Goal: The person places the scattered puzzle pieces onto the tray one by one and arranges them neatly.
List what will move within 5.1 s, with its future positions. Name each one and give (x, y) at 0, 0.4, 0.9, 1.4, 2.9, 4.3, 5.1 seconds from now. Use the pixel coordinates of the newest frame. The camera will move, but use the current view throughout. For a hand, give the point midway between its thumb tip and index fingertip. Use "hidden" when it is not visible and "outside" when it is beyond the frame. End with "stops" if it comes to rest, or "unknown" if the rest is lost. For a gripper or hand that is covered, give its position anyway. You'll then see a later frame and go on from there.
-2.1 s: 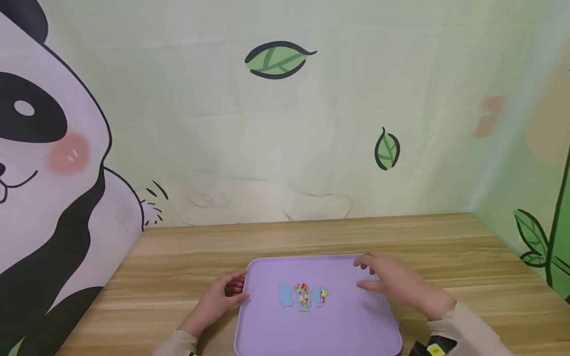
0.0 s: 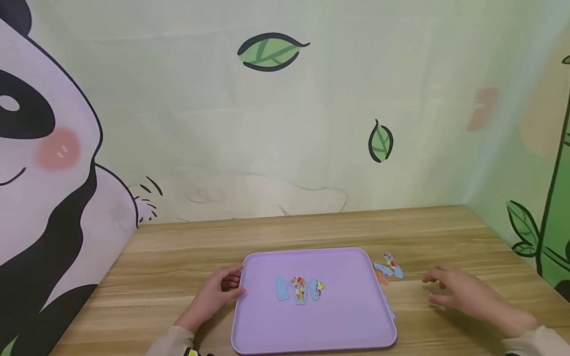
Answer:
pointed orange puzzle piece: (438, 301) (438, 301) (440, 296) (438, 296) (437, 297) (411, 276) (365, 273)
right hand: (410, 283) (417, 287) (424, 293) (423, 292) (422, 293) (397, 273) (358, 270)

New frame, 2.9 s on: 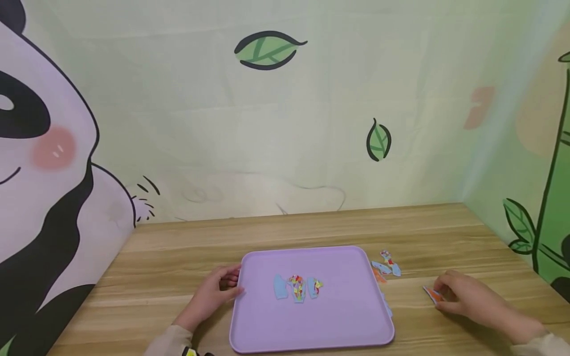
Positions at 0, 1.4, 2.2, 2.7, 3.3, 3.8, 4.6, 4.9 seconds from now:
pointed orange puzzle piece: (435, 295) (409, 274) (363, 271) (348, 274) (336, 281) (333, 286) stops
right hand: (420, 291) (394, 271) (356, 268) (342, 270) (331, 276) (328, 280) (332, 272) (343, 265)

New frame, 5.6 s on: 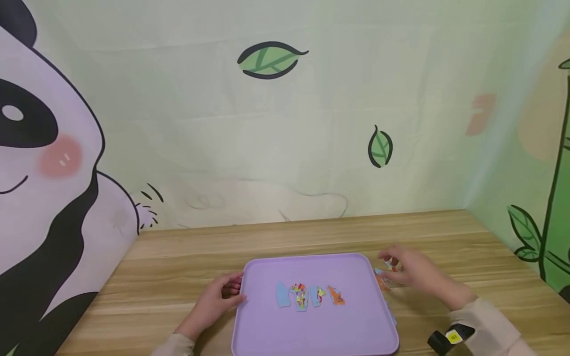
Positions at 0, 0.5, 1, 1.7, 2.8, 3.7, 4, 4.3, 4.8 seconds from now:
long blue puzzle piece with red and white pattern: (393, 264) (393, 264) (393, 267) (393, 267) (395, 267) (396, 262) (392, 262) (384, 265) (371, 273)
right hand: (368, 259) (377, 259) (379, 264) (379, 264) (380, 266) (381, 260) (377, 260) (370, 263) (357, 270)

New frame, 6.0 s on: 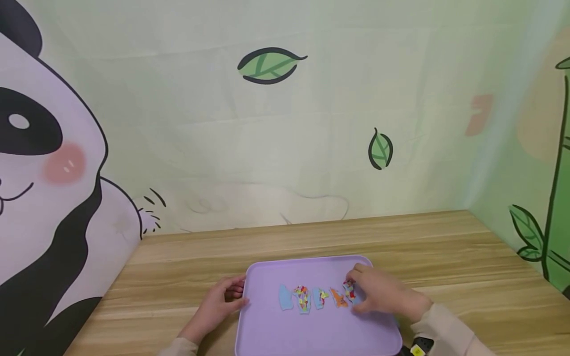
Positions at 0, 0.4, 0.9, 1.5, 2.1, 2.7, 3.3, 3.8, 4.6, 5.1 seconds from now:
right hand: (340, 286) (340, 288) (339, 286) (346, 268) (363, 261) (373, 268) stops

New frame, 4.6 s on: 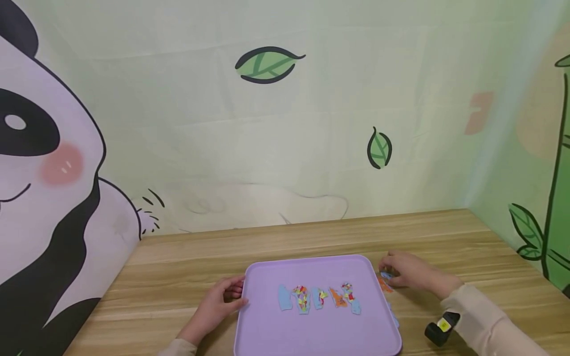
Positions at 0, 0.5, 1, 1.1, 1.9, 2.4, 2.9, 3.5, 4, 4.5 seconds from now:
light blue puzzle piece: (387, 275) (387, 275) (388, 275) (388, 274) (385, 266) (369, 269) (349, 283) (322, 312) (310, 322) (310, 324)
right hand: (371, 270) (373, 271) (374, 270) (374, 270) (369, 263) (357, 264) (339, 277) (314, 303) (302, 315) (301, 314)

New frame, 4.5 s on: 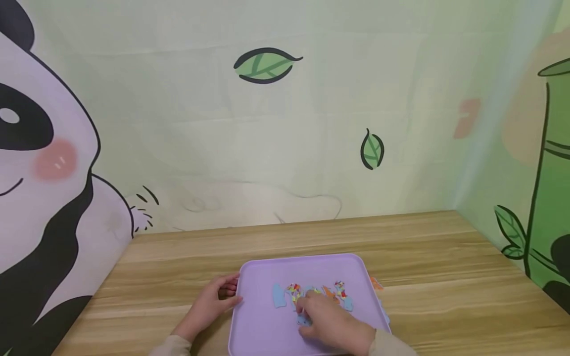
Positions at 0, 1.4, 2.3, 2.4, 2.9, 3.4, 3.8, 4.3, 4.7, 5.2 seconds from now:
right hand: (295, 311) (346, 260) (362, 271) (362, 273) (361, 274) (360, 274) (362, 274) (367, 271) (364, 270) (357, 276)

